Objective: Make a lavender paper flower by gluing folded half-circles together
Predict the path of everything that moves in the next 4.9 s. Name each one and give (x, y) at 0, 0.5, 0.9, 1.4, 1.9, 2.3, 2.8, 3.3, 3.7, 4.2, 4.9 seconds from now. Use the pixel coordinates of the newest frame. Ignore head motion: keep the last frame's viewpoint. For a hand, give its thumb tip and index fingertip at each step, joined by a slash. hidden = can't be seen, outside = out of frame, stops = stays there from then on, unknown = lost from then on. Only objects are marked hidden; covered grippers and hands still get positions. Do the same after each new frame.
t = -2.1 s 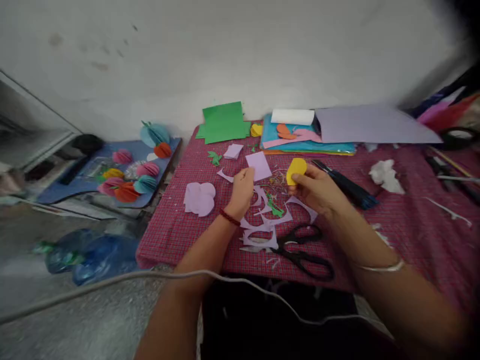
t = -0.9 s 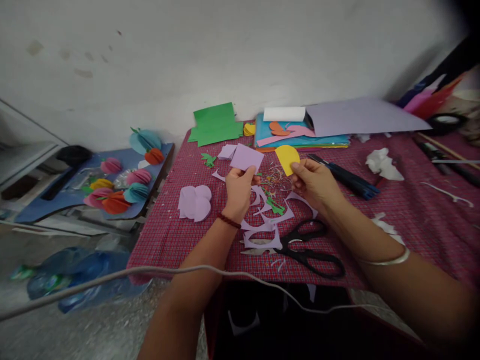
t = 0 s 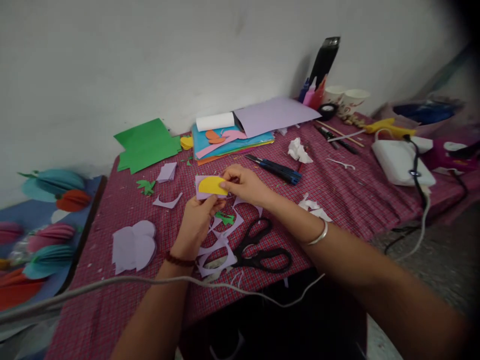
folded lavender paper piece: (205, 185) (211, 179) (212, 181) (205, 177) (208, 177) (209, 184) (209, 184) (208, 178) stops
left hand: (222, 194)/(218, 191) (226, 197)/(219, 191) (218, 190)/(217, 191) (213, 186)/(215, 192) (204, 185)/(199, 190) (215, 192)/(210, 193) (214, 194)/(212, 196) (200, 182)/(209, 186) (205, 188)/(199, 183) (207, 188)/(203, 198) (210, 189)/(207, 200)
right hand: (221, 185)/(228, 188) (221, 186)/(225, 189) (221, 188)/(224, 189) (216, 178)/(222, 189) (220, 179)/(224, 187) (221, 177)/(222, 188) (222, 170)/(226, 190) (221, 182)/(223, 188) (221, 180)/(225, 186) (225, 168)/(225, 181) (223, 172)/(226, 182)

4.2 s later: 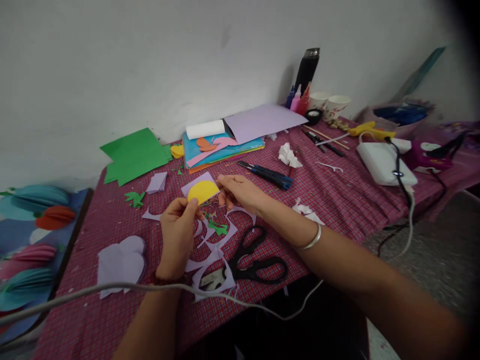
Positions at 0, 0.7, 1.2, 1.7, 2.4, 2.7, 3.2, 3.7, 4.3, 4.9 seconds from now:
yellow half-circle paper template: (203, 192) (206, 192) (206, 194) (206, 194) (207, 190) (206, 190) (207, 190) (203, 189) (196, 194) (193, 200)
folded lavender paper piece: (198, 185) (200, 185) (200, 187) (201, 187) (203, 184) (202, 184) (203, 185) (200, 183) (192, 189) (189, 194)
left hand: (198, 199)/(194, 209) (201, 200)/(198, 211) (202, 201)/(200, 211) (203, 202)/(200, 212) (198, 199)/(196, 206) (197, 199)/(196, 208) (197, 201)/(195, 208) (200, 199)/(194, 201) (198, 198)/(207, 213) (202, 199)/(197, 199)
right hand: (216, 177)/(216, 191) (214, 182)/(218, 191) (209, 188)/(217, 195) (211, 192)/(221, 197) (213, 188)/(223, 193) (213, 189)/(223, 194) (212, 188)/(222, 194) (210, 189)/(220, 194) (207, 182)/(216, 201) (204, 204)/(219, 210)

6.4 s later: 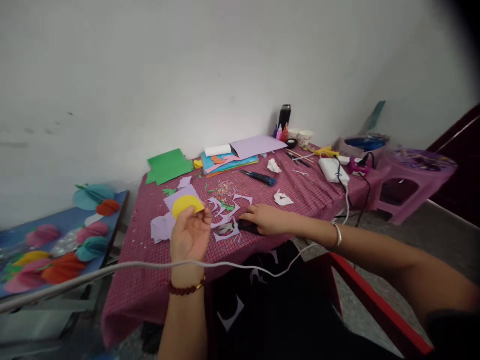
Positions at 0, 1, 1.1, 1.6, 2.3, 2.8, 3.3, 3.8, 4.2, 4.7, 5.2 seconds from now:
yellow half-circle paper template: (187, 206) (223, 214) (219, 215) (225, 215) (227, 214) (227, 214) (229, 215) (240, 214) (241, 214) (241, 214) (243, 218)
folded lavender paper piece: (181, 200) (216, 209) (213, 209) (218, 210) (220, 209) (220, 209) (222, 209) (233, 208) (234, 208) (235, 207) (238, 210)
black scissors: (246, 226) (259, 215) (262, 216) (266, 230) (265, 230) (265, 231) (270, 230) (276, 229) stops
left hand: (195, 208)/(189, 206) (230, 210)/(224, 214) (228, 212)/(221, 216) (233, 212)/(229, 215) (235, 210)/(230, 213) (234, 211)/(231, 214) (239, 211)/(231, 215) (251, 212)/(241, 214) (251, 212)/(242, 214) (251, 213)/(242, 216) (255, 219)/(244, 221)
right hand: (254, 228)/(239, 222) (255, 203)/(258, 215) (261, 216)/(256, 226) (267, 249)/(249, 230) (265, 251)/(250, 230) (265, 251)/(250, 229) (280, 248)/(255, 232) (278, 245)/(260, 229) (274, 245)/(259, 229) (278, 247)/(260, 231) (281, 248)/(262, 230)

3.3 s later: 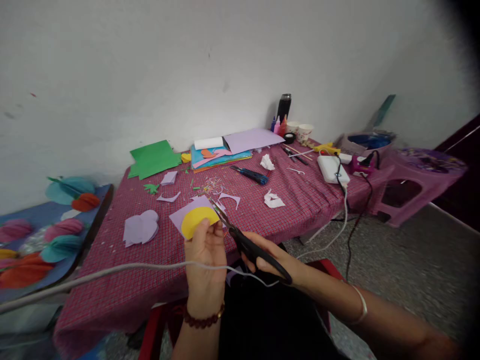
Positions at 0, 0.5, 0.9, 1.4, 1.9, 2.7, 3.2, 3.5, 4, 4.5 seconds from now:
yellow half-circle paper template: (199, 221) (214, 220) (215, 220) (214, 220) (217, 225) (216, 224) (219, 223) (222, 223) stops
folded lavender paper piece: (191, 214) (206, 212) (208, 212) (208, 211) (212, 215) (213, 214) (218, 214) (221, 213) stops
black scissors: (245, 243) (252, 242) (252, 242) (253, 243) (253, 244) (254, 244) (262, 246) (265, 245) (269, 246) (271, 247)
left hand: (211, 217)/(203, 220) (226, 218)/(216, 219) (227, 218)/(218, 219) (226, 220)/(216, 222) (231, 226)/(219, 227) (230, 226)/(218, 221) (233, 226)/(221, 220) (234, 225)/(225, 222) (234, 226)/(227, 223) (234, 228)/(228, 224)
right hand: (256, 265)/(232, 241) (255, 260)/(239, 236) (252, 259)/(239, 236) (255, 262)/(240, 238) (258, 265)/(241, 238) (257, 265)/(241, 241) (268, 267)/(248, 242) (272, 266)/(251, 242) (274, 268)/(255, 244) (277, 269)/(258, 244)

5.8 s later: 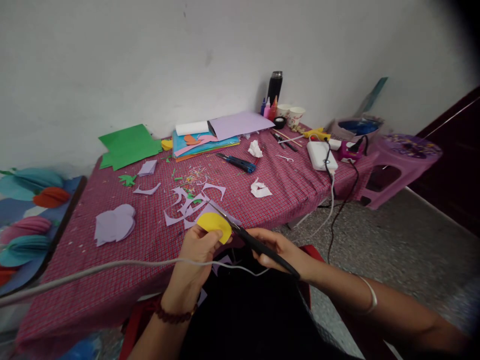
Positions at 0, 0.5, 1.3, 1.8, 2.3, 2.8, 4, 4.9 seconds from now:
yellow half-circle paper template: (216, 226) (216, 228) (214, 231) (214, 232) (222, 236) (223, 238) (223, 244) (226, 253)
folded lavender paper piece: (217, 214) (218, 216) (217, 218) (218, 219) (225, 223) (226, 225) (227, 231) (230, 238)
black scissors: (253, 241) (257, 242) (262, 243) (263, 243) (261, 243) (263, 245) (267, 248) (265, 250)
left hand: (227, 230)/(220, 224) (227, 232)/(223, 225) (223, 240)/(223, 229) (221, 240)/(220, 231) (228, 246)/(233, 236) (227, 250)/(233, 239) (222, 257)/(231, 248) (223, 268)/(234, 262)
right hand: (257, 263)/(239, 240) (260, 262)/(241, 239) (265, 263)/(245, 241) (267, 265)/(248, 241) (265, 264)/(244, 240) (267, 267)/(246, 243) (275, 272)/(250, 248) (273, 273)/(249, 250)

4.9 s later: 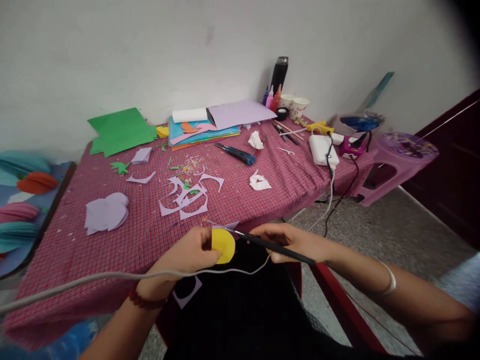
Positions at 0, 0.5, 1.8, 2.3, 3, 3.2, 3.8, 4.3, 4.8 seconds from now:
yellow half-circle paper template: (223, 245) (221, 246) (224, 247) (224, 246) (223, 250) (222, 248) (192, 202) (171, 172) (177, 173)
folded lavender paper piece: (227, 230) (226, 229) (227, 232) (226, 231) (225, 235) (217, 236) (186, 241) (185, 212) (185, 192)
black scissors: (263, 243) (262, 244) (260, 245) (263, 245) (266, 246) (262, 244) (231, 186) (237, 180) (237, 180)
left hand: (219, 260)/(231, 254) (217, 260)/(231, 253) (220, 261)/(231, 257) (218, 262)/(231, 256) (217, 264)/(228, 264) (218, 260)/(231, 257) (164, 242)/(181, 237) (177, 177)/(167, 165) (172, 180)/(167, 180)
right hand: (270, 266)/(246, 243) (270, 268)/(247, 244) (267, 270)/(244, 245) (269, 266)/(246, 244) (273, 267)/(250, 245) (271, 264)/(249, 245) (240, 189)/(233, 182) (174, 165)/(176, 173) (180, 175)/(185, 178)

